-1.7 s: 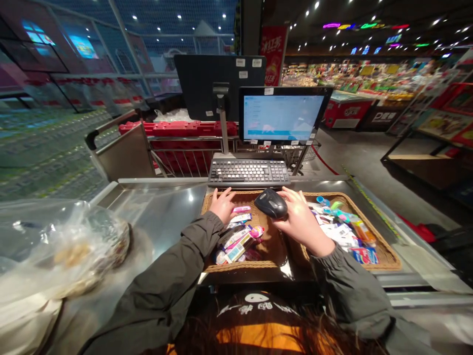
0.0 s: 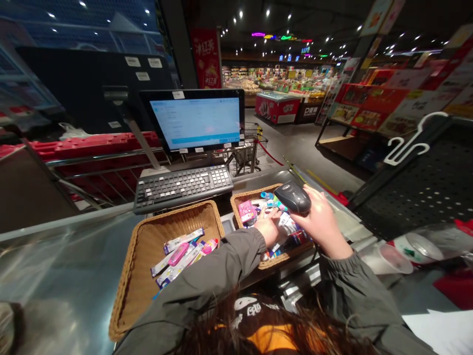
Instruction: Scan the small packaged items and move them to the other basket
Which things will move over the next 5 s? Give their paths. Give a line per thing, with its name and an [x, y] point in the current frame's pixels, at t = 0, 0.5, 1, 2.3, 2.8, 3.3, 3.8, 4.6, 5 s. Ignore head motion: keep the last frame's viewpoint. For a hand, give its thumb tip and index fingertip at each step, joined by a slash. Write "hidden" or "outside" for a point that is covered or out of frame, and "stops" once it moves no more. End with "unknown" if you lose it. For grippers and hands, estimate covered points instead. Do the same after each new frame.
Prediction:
black handheld barcode scanner: [293, 197] [294, 194] [266, 193] [211, 211] [204, 216] [201, 222] [209, 227] [280, 208] [293, 201]
white and blue stick packet: hidden hidden [232, 188] [183, 189] [181, 209] [186, 238] [186, 240] [182, 242] [182, 242]
left hand: [280, 234]/[279, 231] [271, 221]/[270, 222] [219, 199]/[217, 198] [161, 204]/[160, 204] [163, 224]/[162, 223] [175, 246]/[173, 246] [179, 262]/[179, 256] [263, 234]/[262, 225] [270, 229]/[269, 224]
right hand: [290, 210]/[293, 195] [291, 207]/[294, 192] [266, 208]/[266, 192] [215, 227]/[208, 208] [208, 232]/[203, 215] [206, 239]/[201, 224] [212, 244]/[209, 227] [279, 222]/[282, 203] [293, 214]/[295, 197]

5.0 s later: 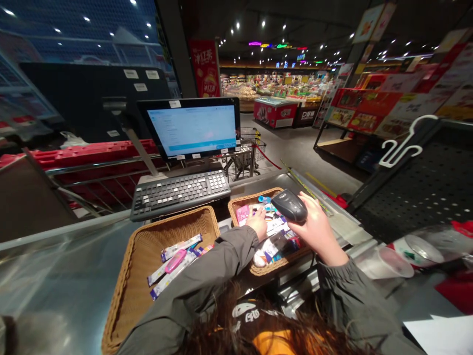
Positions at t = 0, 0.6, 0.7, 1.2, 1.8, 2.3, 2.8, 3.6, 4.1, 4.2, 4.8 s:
black handheld barcode scanner: [289, 205] [288, 200] [284, 197] [245, 198] [203, 209] [188, 219] [192, 228] [207, 229] [267, 210] [282, 208] [308, 202]
white and blue stick packet: hidden [256, 203] [251, 197] [203, 169] [166, 177] [151, 186] [165, 215] [184, 248] hidden hidden hidden
left hand: [268, 234]/[267, 228] [248, 207]/[247, 205] [239, 200]/[238, 198] [188, 179]/[185, 175] [147, 188]/[145, 185] [133, 198]/[130, 196] [149, 225]/[147, 222] [174, 253]/[175, 249] [213, 245]/[216, 235] [229, 241]/[232, 230] [280, 215]/[280, 213]
right hand: [288, 219]/[290, 202] [286, 213]/[290, 195] [281, 211]/[286, 192] [244, 213]/[243, 192] [205, 228]/[200, 205] [193, 239]/[186, 217] [195, 245]/[190, 227] [209, 245]/[207, 227] [266, 226]/[269, 208] [277, 221]/[283, 204] [305, 211]/[311, 199]

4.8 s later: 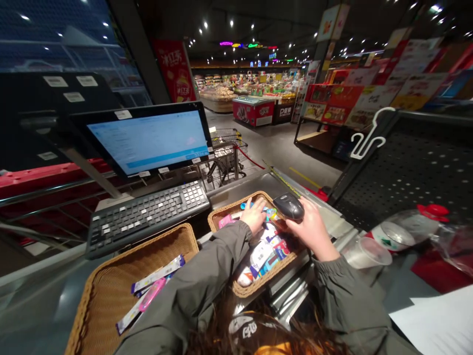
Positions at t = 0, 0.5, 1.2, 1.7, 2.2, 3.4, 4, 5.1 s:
black handheld barcode scanner: [288, 207] [289, 206] [257, 217] [217, 236] [205, 241] [169, 263] [224, 244] [272, 215]
teal and green candy pack: [266, 210] [249, 207] [219, 204] [192, 208] [178, 212] [168, 269] hidden [152, 274]
left hand: [264, 222]/[264, 220] [245, 214]/[244, 216] [196, 213]/[204, 210] [153, 220]/[162, 216] [134, 228]/[144, 223] [150, 272]/[152, 278] [177, 274]/[177, 262] [242, 242]/[240, 241]
right hand: [287, 218]/[291, 203] [286, 218]/[291, 202] [256, 233]/[258, 210] [222, 253]/[212, 226] [207, 262]/[201, 237] [174, 286]/[166, 261] [225, 263]/[224, 236] [272, 230]/[275, 209]

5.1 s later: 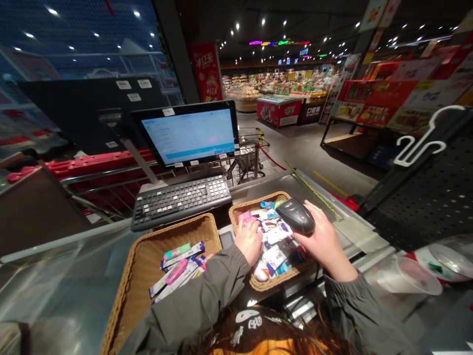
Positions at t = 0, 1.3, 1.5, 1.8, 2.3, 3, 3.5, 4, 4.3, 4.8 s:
black handheld barcode scanner: [295, 215] [249, 220] [228, 221] [211, 226] [198, 238] [198, 243] [211, 239] [269, 220] [283, 215] [290, 210]
flat pink candy packet: [246, 219] [189, 208] [175, 208] [163, 212] [145, 222] [171, 234] [197, 243] [203, 250] [202, 251] [200, 253]
left hand: [260, 238]/[258, 237] [171, 227]/[175, 227] [148, 226]/[156, 230] [133, 233]/[141, 236] [111, 246]/[116, 251] [149, 246]/[158, 245] [191, 248]/[194, 248] [199, 248]/[202, 250] [223, 235]/[231, 235] [258, 234]/[255, 225]
right hand: [294, 229]/[298, 209] [253, 236]/[244, 214] [234, 239]/[224, 219] [218, 243]/[206, 221] [207, 257]/[191, 236] [205, 262]/[194, 241] [214, 255]/[208, 236] [267, 236]/[270, 214] [281, 229]/[287, 208] [288, 224]/[291, 203]

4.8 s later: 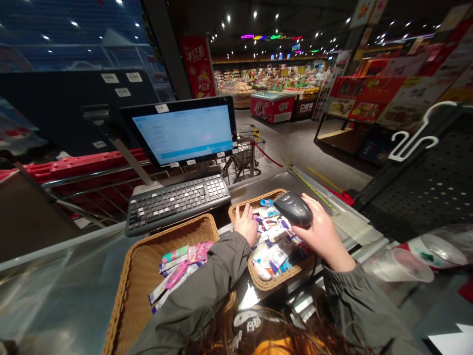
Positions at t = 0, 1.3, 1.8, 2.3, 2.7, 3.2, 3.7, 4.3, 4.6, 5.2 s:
black handheld barcode scanner: [293, 208] [289, 210] [248, 225] [214, 248] [205, 255] [200, 257] [205, 257] [218, 264] [266, 235] [309, 223]
small pink and blue candy bottle: hidden [248, 220] [196, 203] [158, 215] [156, 219] [168, 234] [198, 269] [212, 288] stops
left hand: [260, 232]/[256, 224] [241, 225]/[240, 220] [182, 213]/[180, 202] [145, 227]/[145, 213] [141, 232]/[141, 218] [157, 245]/[156, 235] [192, 276]/[192, 266] [201, 286]/[206, 279] [226, 256]/[227, 243] [269, 232]/[267, 234]
right hand: [292, 222]/[294, 201] [289, 225]/[289, 204] [250, 241]/[242, 217] [221, 266]/[206, 240] [212, 274]/[198, 246] [205, 279]/[196, 255] [208, 277]/[203, 257] [226, 282]/[216, 258] [268, 251]/[265, 228] [306, 237]/[308, 215]

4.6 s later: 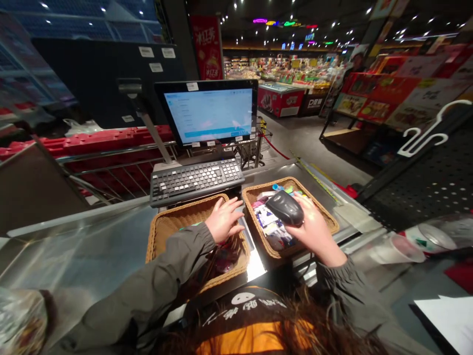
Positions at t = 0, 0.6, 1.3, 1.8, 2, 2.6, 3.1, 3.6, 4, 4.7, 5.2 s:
black handheld barcode scanner: [285, 208] [322, 201] [323, 197] [268, 197] [250, 207] [228, 226] [222, 230] [219, 231] [224, 225] [249, 220] [313, 194]
pink and white ring-shaped candy toy: hidden [260, 202] [274, 186] [220, 160] [206, 167] [181, 176] [173, 186] [182, 196] [193, 204] [213, 232] [215, 226]
left hand: [243, 228]/[244, 217] [279, 213]/[277, 215] [259, 183]/[260, 188] [197, 160]/[200, 166] [184, 168]/[188, 173] [158, 177]/[162, 182] [153, 185]/[157, 190] [164, 196]/[168, 200] [179, 203]/[182, 206] [208, 225]/[208, 222] [256, 214]/[255, 207]
right hand: [285, 221]/[284, 202] [319, 213]/[323, 194] [317, 209]/[322, 189] [268, 212]/[265, 190] [252, 223]/[247, 201] [230, 241]/[224, 220] [227, 248]/[219, 223] [226, 248]/[217, 227] [230, 241]/[222, 221] [254, 235]/[249, 211] [309, 206]/[315, 186]

